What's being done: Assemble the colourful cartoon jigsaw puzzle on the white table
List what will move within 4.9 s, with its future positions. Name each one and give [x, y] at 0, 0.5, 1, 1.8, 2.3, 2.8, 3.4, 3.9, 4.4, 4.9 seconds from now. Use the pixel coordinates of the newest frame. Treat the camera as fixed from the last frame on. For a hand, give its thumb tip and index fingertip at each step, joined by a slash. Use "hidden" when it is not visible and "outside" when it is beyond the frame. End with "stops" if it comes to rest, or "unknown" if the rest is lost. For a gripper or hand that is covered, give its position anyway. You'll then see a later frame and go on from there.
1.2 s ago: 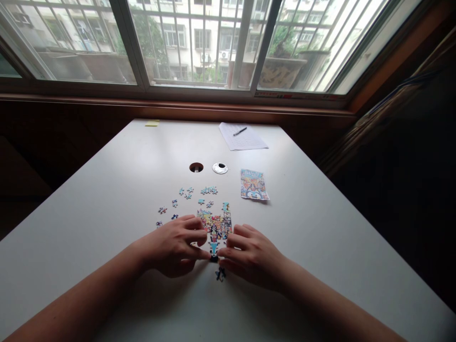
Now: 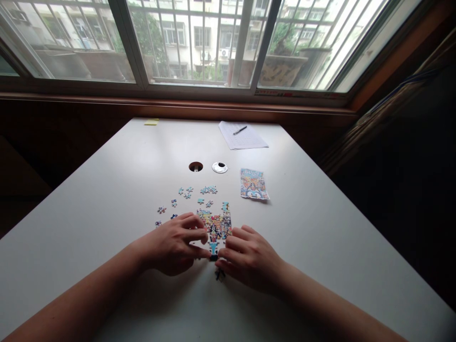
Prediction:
left hand: [193, 253]/[212, 259] [196, 256]/[212, 259] [194, 255]/[212, 258] [161, 191]/[169, 189] [152, 184]/[153, 180] [153, 185]/[150, 185] [152, 187]/[149, 186] [155, 189]/[154, 189] [157, 190]/[157, 190] [158, 190]/[158, 191]
right hand: [219, 262]/[224, 259] [221, 262]/[222, 263] [221, 263]/[222, 263] [250, 217]/[243, 217] [248, 213]/[243, 217] [248, 213]/[242, 216] [248, 213]/[242, 219] [244, 215]/[238, 215] [217, 203]/[212, 202] [213, 204]/[209, 205]

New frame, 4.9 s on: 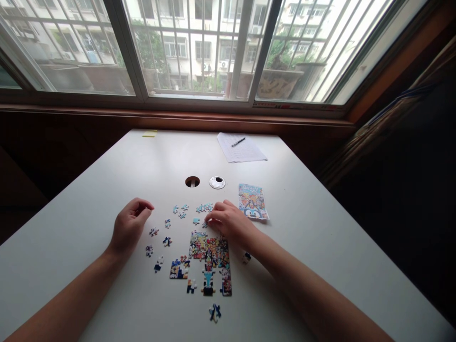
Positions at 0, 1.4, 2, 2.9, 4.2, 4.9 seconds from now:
light blue multicoloured jigsaw piece: [205, 224] [209, 233] [213, 229] [215, 233] stops
left hand: [152, 209]/[152, 209] [178, 246]/[194, 244] [181, 252]/[197, 248] [181, 254]/[199, 251] stops
right hand: [209, 222]/[206, 224] [215, 231]/[212, 230] [218, 226]/[216, 226] [221, 231]/[218, 230] [218, 234]/[215, 234] [218, 234]/[217, 230]

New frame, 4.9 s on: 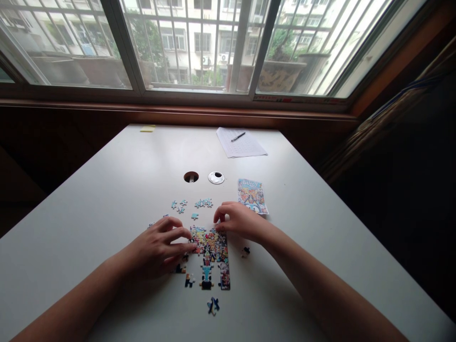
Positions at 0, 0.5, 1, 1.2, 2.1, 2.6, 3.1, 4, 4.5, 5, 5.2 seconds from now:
left hand: [181, 251]/[199, 248] [180, 250]/[198, 247] [174, 236]/[186, 236] [172, 234]/[184, 235] [170, 234]/[179, 237] [170, 234]/[177, 238] [168, 233]/[174, 240] [159, 226]/[159, 236] stops
right hand: [217, 229]/[216, 225] [233, 208]/[239, 213] [271, 181]/[279, 193] [281, 174]/[284, 187] [279, 179]/[280, 191] stops

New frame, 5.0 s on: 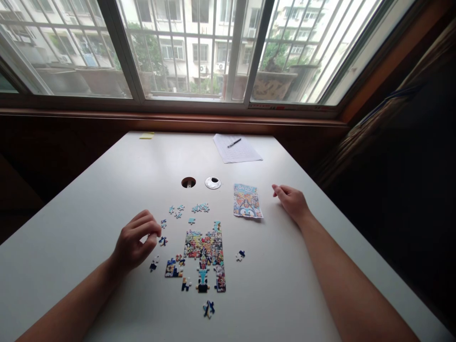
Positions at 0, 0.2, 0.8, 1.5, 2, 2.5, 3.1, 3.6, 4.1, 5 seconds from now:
left hand: [157, 231]/[158, 240] [157, 230]/[157, 240] [157, 230]/[158, 239] [156, 229]/[157, 239] [156, 229]/[157, 239] [156, 229]/[158, 238] [156, 228]/[158, 237] [153, 226]/[156, 235] [145, 217]/[150, 223] [139, 213]/[146, 216]

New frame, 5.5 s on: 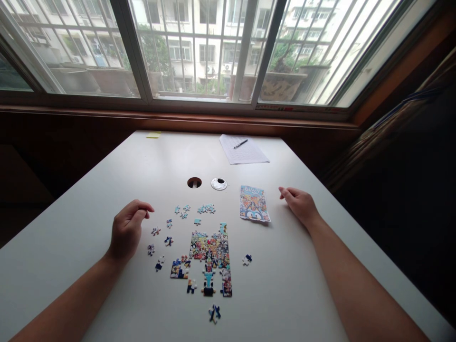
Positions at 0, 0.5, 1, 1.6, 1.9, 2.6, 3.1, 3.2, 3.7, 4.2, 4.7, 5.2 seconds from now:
pink and blue patterned jigsaw piece: [155, 231] [155, 231] [155, 231] [155, 231] [157, 227] [159, 218] [161, 218] [160, 218] [161, 219] stops
left hand: [145, 210]/[152, 212] [146, 209]/[153, 212] [147, 209]/[153, 211] [153, 229]/[156, 223] [156, 232]/[160, 224] [158, 221]/[157, 216] [158, 220]/[159, 218] [157, 220]/[160, 217] [157, 220]/[160, 218] stops

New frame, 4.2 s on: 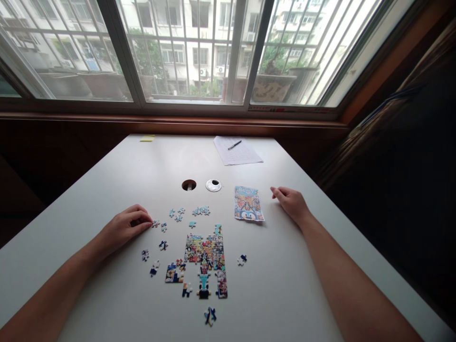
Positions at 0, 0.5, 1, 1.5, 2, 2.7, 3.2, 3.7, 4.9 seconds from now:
pink and blue patterned jigsaw piece: [156, 224] [157, 224] [158, 224] [159, 224] [160, 225] [162, 223] [164, 225] [168, 228] [170, 230]
left hand: [152, 223]/[152, 225] [153, 224]/[153, 225] [153, 224]/[154, 225] [154, 225]/[155, 225] [154, 226]/[154, 226] [154, 226]/[156, 225] [156, 228]/[160, 227] [159, 231]/[164, 230] [162, 233]/[166, 232]

